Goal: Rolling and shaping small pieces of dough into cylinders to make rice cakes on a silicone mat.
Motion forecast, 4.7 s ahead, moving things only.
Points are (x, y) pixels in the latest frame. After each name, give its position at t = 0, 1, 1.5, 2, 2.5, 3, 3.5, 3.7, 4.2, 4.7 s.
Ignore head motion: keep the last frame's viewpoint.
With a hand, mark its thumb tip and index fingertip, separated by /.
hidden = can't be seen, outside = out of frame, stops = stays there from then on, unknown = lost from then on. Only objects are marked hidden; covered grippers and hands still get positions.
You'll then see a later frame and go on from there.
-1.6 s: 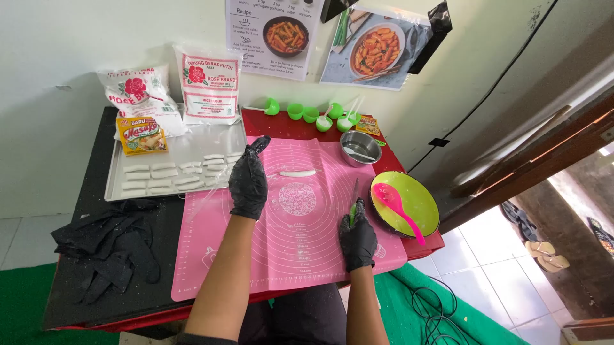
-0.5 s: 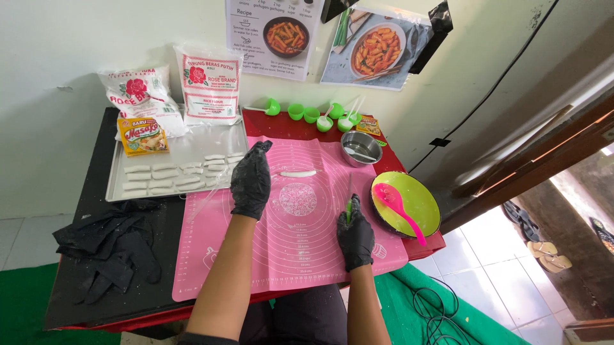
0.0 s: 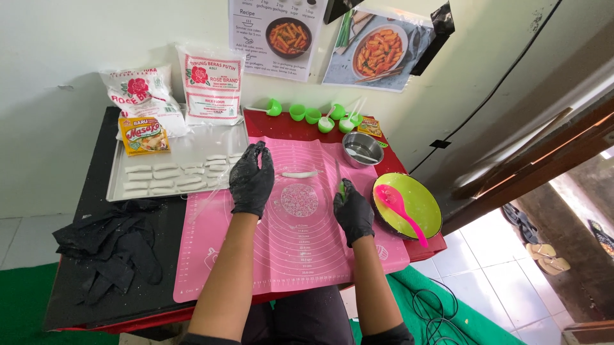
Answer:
small white dough piece: (299, 174) (300, 175) (295, 176) (292, 175) (292, 170) (303, 174) (301, 174) (299, 174) (310, 161) (290, 177)
left hand: (267, 152)/(262, 142) (259, 152)/(250, 139) stops
right hand: (337, 194)/(344, 181) (316, 180)/(313, 169) (303, 168)/(302, 164) (300, 175)/(299, 161) (285, 172)/(287, 166) (305, 168)/(302, 164) (299, 178)/(298, 169) (299, 178)/(305, 172) (307, 160)/(309, 156) (283, 184)/(281, 170)

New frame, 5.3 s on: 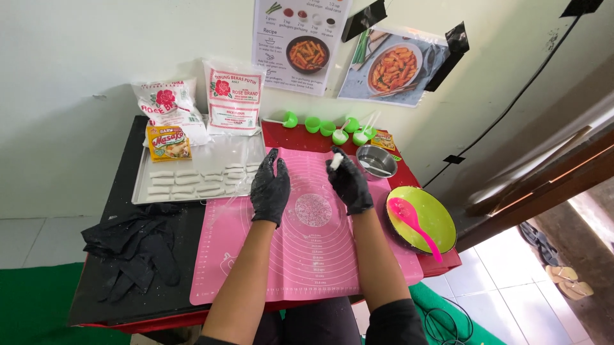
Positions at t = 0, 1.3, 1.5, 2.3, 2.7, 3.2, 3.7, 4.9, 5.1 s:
small white dough piece: (336, 161) (334, 171) (326, 161) (296, 161) (296, 168) (302, 176) stops
left hand: (281, 163)/(276, 148) (279, 168)/(272, 152) (278, 168)/(273, 152) (298, 160)/(296, 158) (294, 161)/(297, 160) (305, 173)/(305, 169) (309, 184)/(309, 178) (304, 177)/(303, 170) (305, 181)/(306, 170)
right hand: (340, 156)/(334, 150) (352, 157)/(330, 157) (339, 155)/(328, 153) (300, 174)/(300, 158) (295, 182)/(303, 151) (296, 188)/(299, 157) (302, 180)/(307, 170) (298, 175)/(303, 162) (300, 176)/(305, 165)

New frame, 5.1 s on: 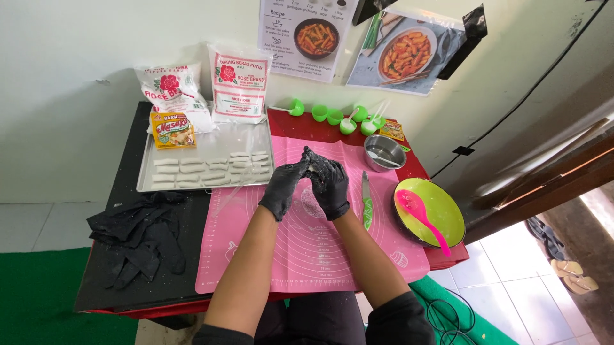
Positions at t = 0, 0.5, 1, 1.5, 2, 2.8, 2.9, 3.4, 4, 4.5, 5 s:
small white dough piece: (310, 168) (308, 154) (318, 160) (333, 162) (338, 166) (347, 173) (342, 171) (307, 157) (290, 157) (302, 170) (310, 164)
left hand: (309, 172)/(309, 161) (307, 162)/(304, 152) (328, 176)/(316, 135) (315, 159)/(288, 123) (308, 156)/(283, 125) (298, 153)/(297, 138) (302, 155)/(303, 145) (312, 160)/(303, 150) (286, 155)/(291, 150) (302, 160)/(304, 158) (298, 155)/(304, 161)
right hand: (304, 167)/(308, 156) (329, 155)/(315, 144) (322, 157)/(314, 149) (336, 153)/(328, 150) (340, 155)/(326, 146) (359, 153)/(341, 166) (361, 149)/(332, 152) (354, 151)/(323, 139) (351, 153)/(327, 135) (290, 180)/(303, 146) (299, 173)/(307, 151)

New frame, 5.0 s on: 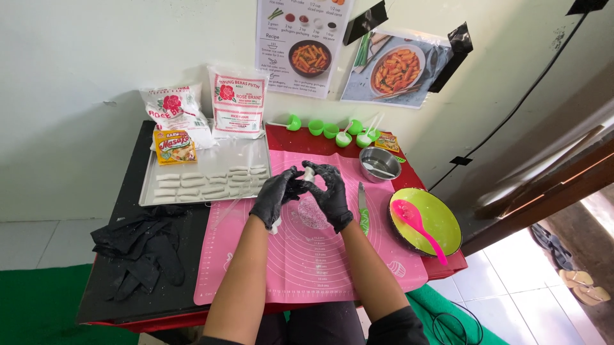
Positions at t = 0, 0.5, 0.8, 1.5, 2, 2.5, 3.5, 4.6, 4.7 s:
small white dough piece: (308, 175) (311, 179) (307, 180) (305, 172) (312, 172) (310, 179) (277, 276) (320, 193) (320, 193)
left hand: (296, 167)/(302, 173) (302, 183)/(310, 181) (307, 186)/(306, 180) (301, 168)/(307, 168) (309, 177)/(313, 177) (299, 166)/(310, 172) (236, 158)/(261, 150) (241, 158)/(259, 150) (242, 158)/(260, 150)
right hand: (297, 184)/(304, 163) (304, 184)/(310, 173) (295, 185)/(301, 166) (322, 165)/(309, 150) (306, 172)/(301, 165) (311, 173)/(300, 169) (272, 288)/(265, 260) (311, 199)/(320, 189) (312, 200)/(319, 190)

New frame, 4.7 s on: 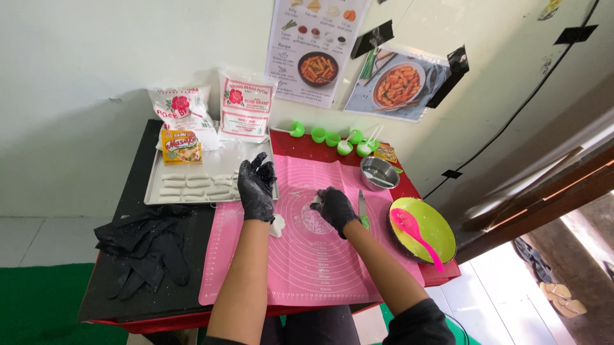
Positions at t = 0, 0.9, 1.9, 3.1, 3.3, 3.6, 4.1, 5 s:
right hand: (310, 206)/(317, 196) (299, 182)/(301, 163) (292, 169)/(297, 151) (292, 185)/(294, 161) (292, 196)/(291, 170) (295, 214)/(289, 190) (299, 178)/(296, 160) (315, 184)/(316, 166)

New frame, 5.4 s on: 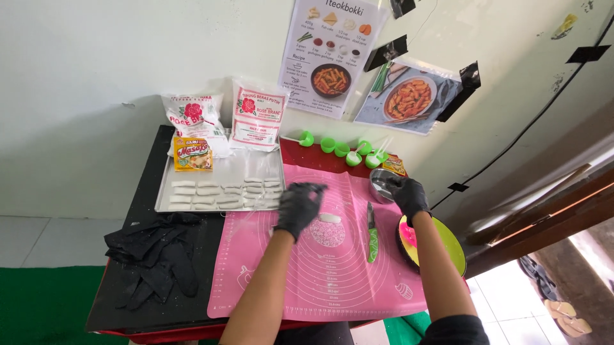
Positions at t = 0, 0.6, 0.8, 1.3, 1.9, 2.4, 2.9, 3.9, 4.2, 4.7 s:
small white dough piece: (329, 218) (332, 218) (338, 206) (330, 195) (339, 194) (331, 197) (331, 201) (332, 200) (333, 198) (344, 193)
left hand: (324, 191)/(321, 185) (325, 220)/(324, 211) (333, 211)/(336, 204) (329, 193)/(328, 186) (327, 201)/(327, 202) (332, 197)/(330, 196) (327, 203)/(322, 205) (325, 199)/(326, 199) (320, 212)/(323, 190) (321, 188)/(330, 193)
right hand: (382, 185)/(385, 179) (329, 221)/(330, 210) (335, 207)/(336, 199) (338, 199)/(332, 188) (335, 196)/(333, 192) (326, 206)/(330, 186) (334, 200)/(336, 195) (329, 204)/(334, 194) (329, 202)/(337, 191) (336, 198)/(338, 187)

